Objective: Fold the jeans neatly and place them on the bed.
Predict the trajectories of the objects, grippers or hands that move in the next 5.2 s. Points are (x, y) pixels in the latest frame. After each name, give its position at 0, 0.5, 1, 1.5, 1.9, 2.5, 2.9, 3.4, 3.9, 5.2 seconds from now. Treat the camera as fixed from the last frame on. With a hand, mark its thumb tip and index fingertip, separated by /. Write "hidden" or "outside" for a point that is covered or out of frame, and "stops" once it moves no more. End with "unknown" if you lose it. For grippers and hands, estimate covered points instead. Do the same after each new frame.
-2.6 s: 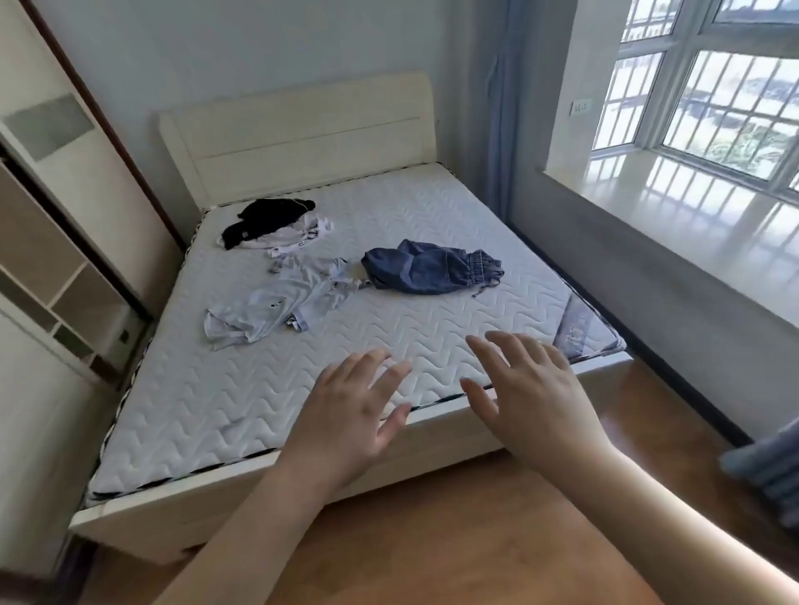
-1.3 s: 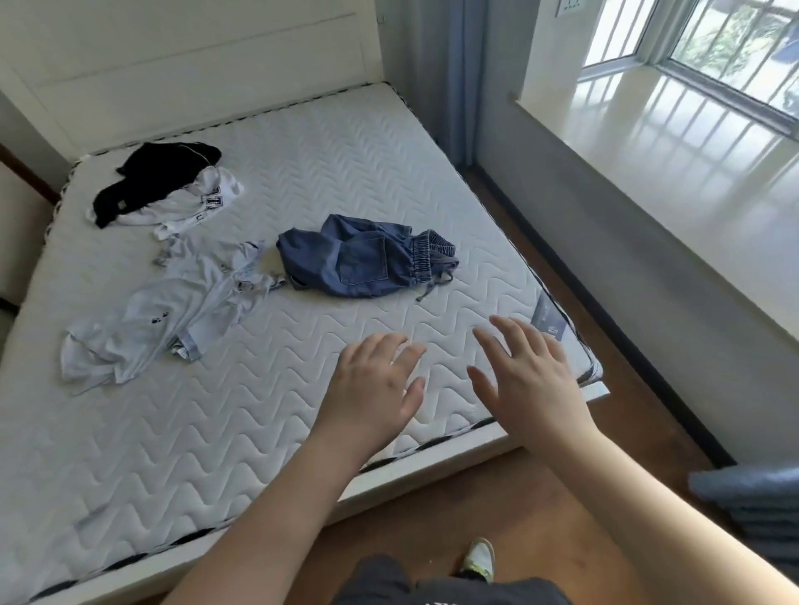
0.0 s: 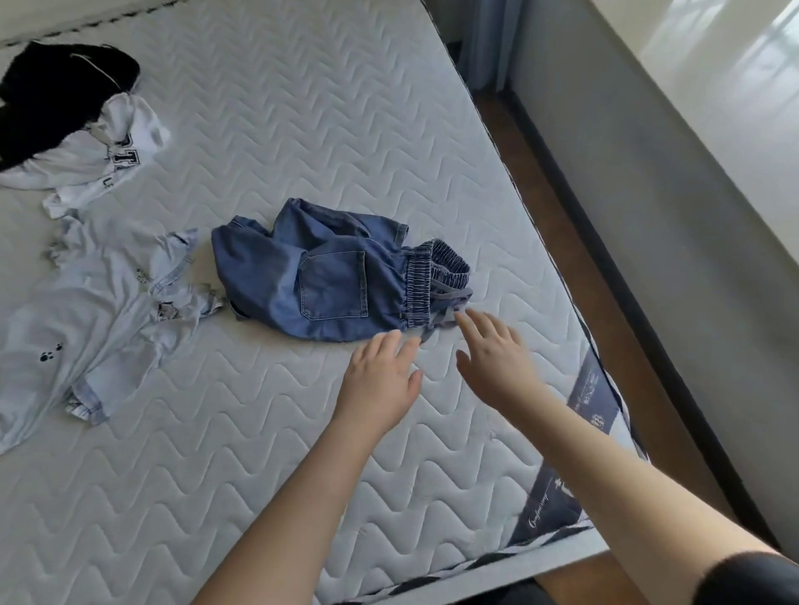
blue denim jeans: (331, 274) (331, 274) (335, 275) (342, 281) (344, 306) (359, 341) (356, 366) (221, 424) (14, 445) outside
left hand: (419, 368)/(415, 334) (422, 328)/(427, 301) (397, 329)/(404, 319) (375, 346)/(379, 341) (381, 396)/(362, 392) (303, 411)/(285, 428) (175, 435)/(111, 458) outside unknown
right hand: (459, 350)/(460, 310) (457, 305)/(450, 272) (460, 307)/(457, 305) (455, 332)/(463, 330) (465, 365)/(480, 364) (531, 392)/(529, 370) (529, 367)/(573, 335) (441, 482)/(410, 405) unknown

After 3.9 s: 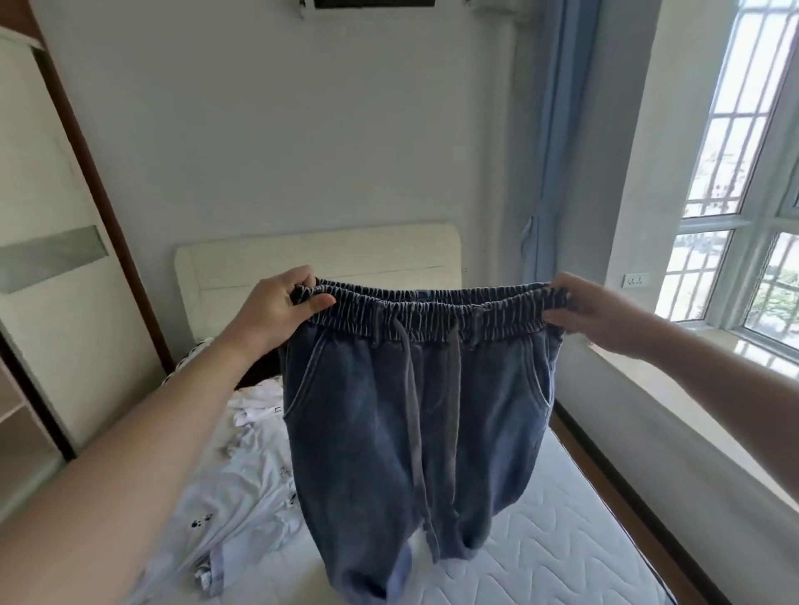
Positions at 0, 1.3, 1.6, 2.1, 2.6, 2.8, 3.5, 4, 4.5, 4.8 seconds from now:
blue denim jeans: (418, 430) (463, 374) (444, 396) (440, 453) (448, 456) (464, 450) (512, 456) (526, 514) (521, 514) (568, 471)
left hand: (333, 297)/(308, 298) (436, 237)/(417, 260) (426, 261)/(409, 275) (394, 295)/(410, 331) (424, 328)/(429, 326) (443, 335)/(440, 317) (507, 381)/(507, 298) (509, 399)/(511, 375) (512, 390)/(518, 366) (517, 366)/(507, 342)
right hand: (542, 317)/(549, 310) (493, 223)/(495, 228) (480, 262)/(465, 246) (427, 352)/(411, 316) (476, 357)/(471, 343) (485, 361)/(486, 338) (508, 354)/(511, 319) (582, 434)/(565, 452) (595, 467)/(556, 476) (652, 421)/(640, 410)

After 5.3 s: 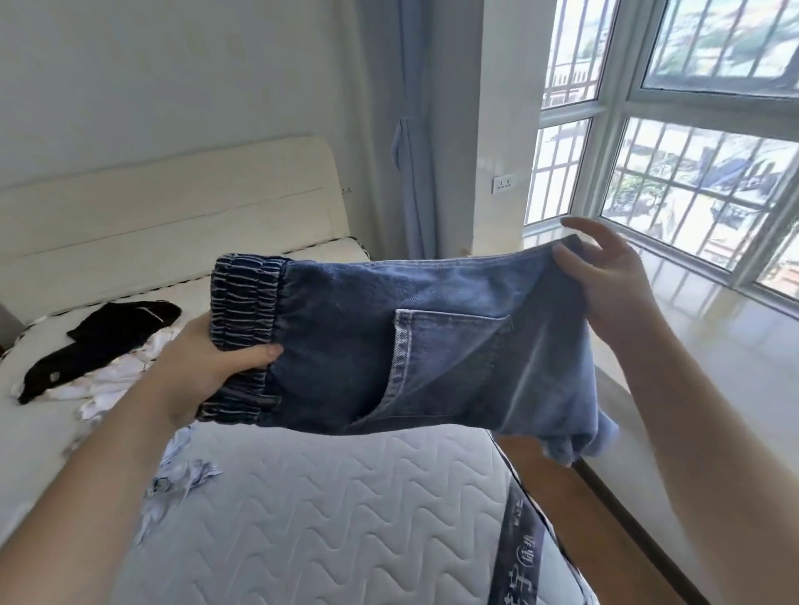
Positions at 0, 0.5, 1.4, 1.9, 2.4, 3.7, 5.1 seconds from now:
blue denim jeans: (437, 349) (397, 473) outside outside outside outside outside
left hand: (286, 361)/(276, 331) (271, 532)/(266, 509) outside outside outside outside (293, 562)/(295, 565)
right hand: (553, 247)/(559, 223) (440, 384)/(439, 369) (196, 575)/(191, 563) outside outside outside/(409, 591) (333, 593)/(332, 542)

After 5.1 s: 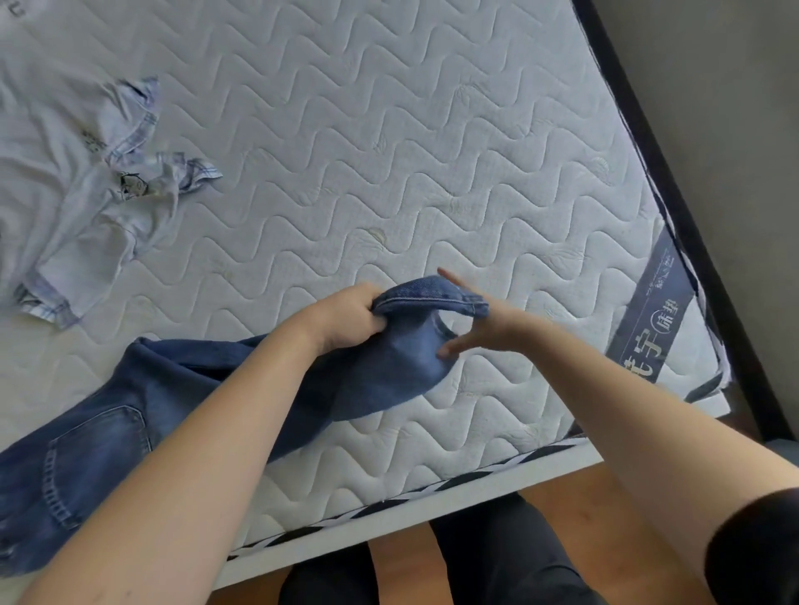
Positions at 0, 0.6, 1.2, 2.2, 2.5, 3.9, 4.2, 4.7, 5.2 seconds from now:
blue denim jeans: (200, 393) (221, 395) (259, 411) (241, 399) (278, 390) (366, 385) (373, 387) (357, 382) (357, 382)
left hand: (379, 319)/(389, 328) (410, 356)/(422, 324) (118, 432)/(112, 428) (77, 459)/(86, 412) (149, 477)/(142, 453) (561, 251)/(547, 252) (568, 254)/(559, 255) (484, 284)/(480, 268) (281, 403)/(286, 378)
right hand: (436, 356)/(423, 292) (472, 367)/(464, 367) (172, 397)/(149, 424) (78, 566)/(65, 521) (270, 561)/(279, 536) (634, 364)/(619, 357) (624, 354)/(620, 348) (583, 394)/(583, 377) (415, 437)/(417, 412)

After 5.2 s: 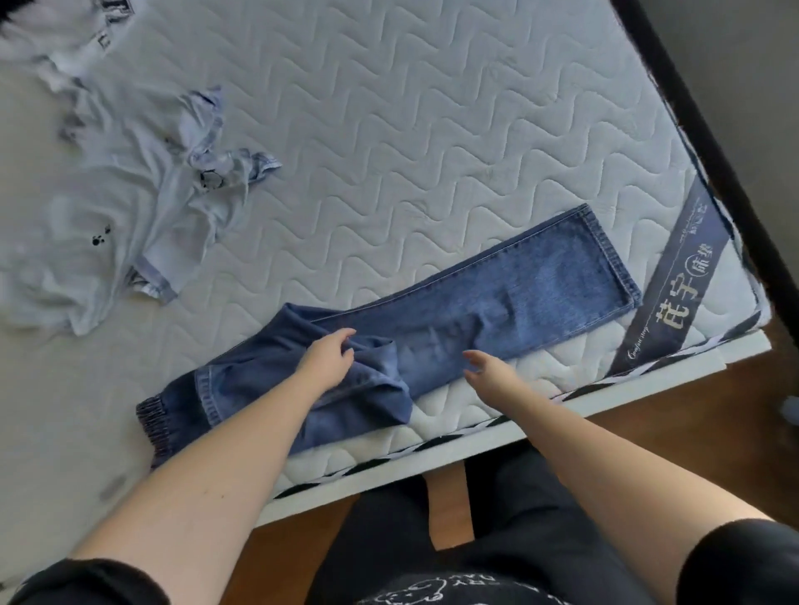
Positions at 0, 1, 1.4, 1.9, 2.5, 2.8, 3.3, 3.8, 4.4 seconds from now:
blue denim jeans: (399, 349) (413, 339) (402, 339) (397, 334) (365, 364) (374, 374) (393, 357) (445, 336) (446, 343)
left hand: (350, 350)/(351, 331) (225, 423)/(224, 425) (193, 425)/(194, 445) (275, 444)/(300, 414) (273, 387)/(274, 363) (306, 329)/(305, 326) (534, 221)/(537, 226) (635, 192)/(627, 197) (591, 209)/(578, 210)
right hand: (465, 374)/(465, 356) (352, 413)/(337, 400) (302, 421)/(301, 404) (291, 409)/(280, 399) (279, 439)/(266, 446) (410, 429)/(410, 398) (632, 353)/(658, 380) (696, 312)/(697, 317) (635, 293)/(647, 304)

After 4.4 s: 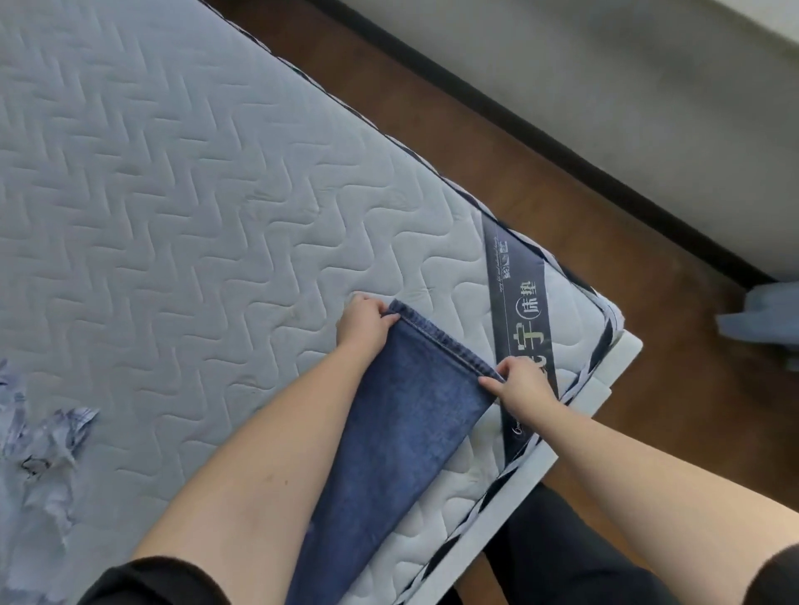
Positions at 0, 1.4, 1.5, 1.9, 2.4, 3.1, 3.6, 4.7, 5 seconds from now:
blue denim jeans: (368, 468) (352, 477) (352, 477) (352, 477) (356, 482) (356, 485) (360, 491) (351, 484) (348, 493)
left hand: (396, 314)/(387, 320) (325, 418)/(330, 410) (306, 449)/(310, 439) (245, 556)/(241, 530) (214, 532)/(213, 532) (209, 537)/(199, 525) (191, 531)/(176, 531) (195, 536)/(188, 527) (188, 567)/(179, 567)
right hand: (480, 379)/(496, 384) (449, 405)/(447, 403) (428, 426)/(423, 421) (353, 508)/(345, 495) (292, 543)/(284, 508) (240, 517)/(239, 497) (260, 493)/(259, 476) (238, 492)/(238, 489) (245, 527)/(238, 532)

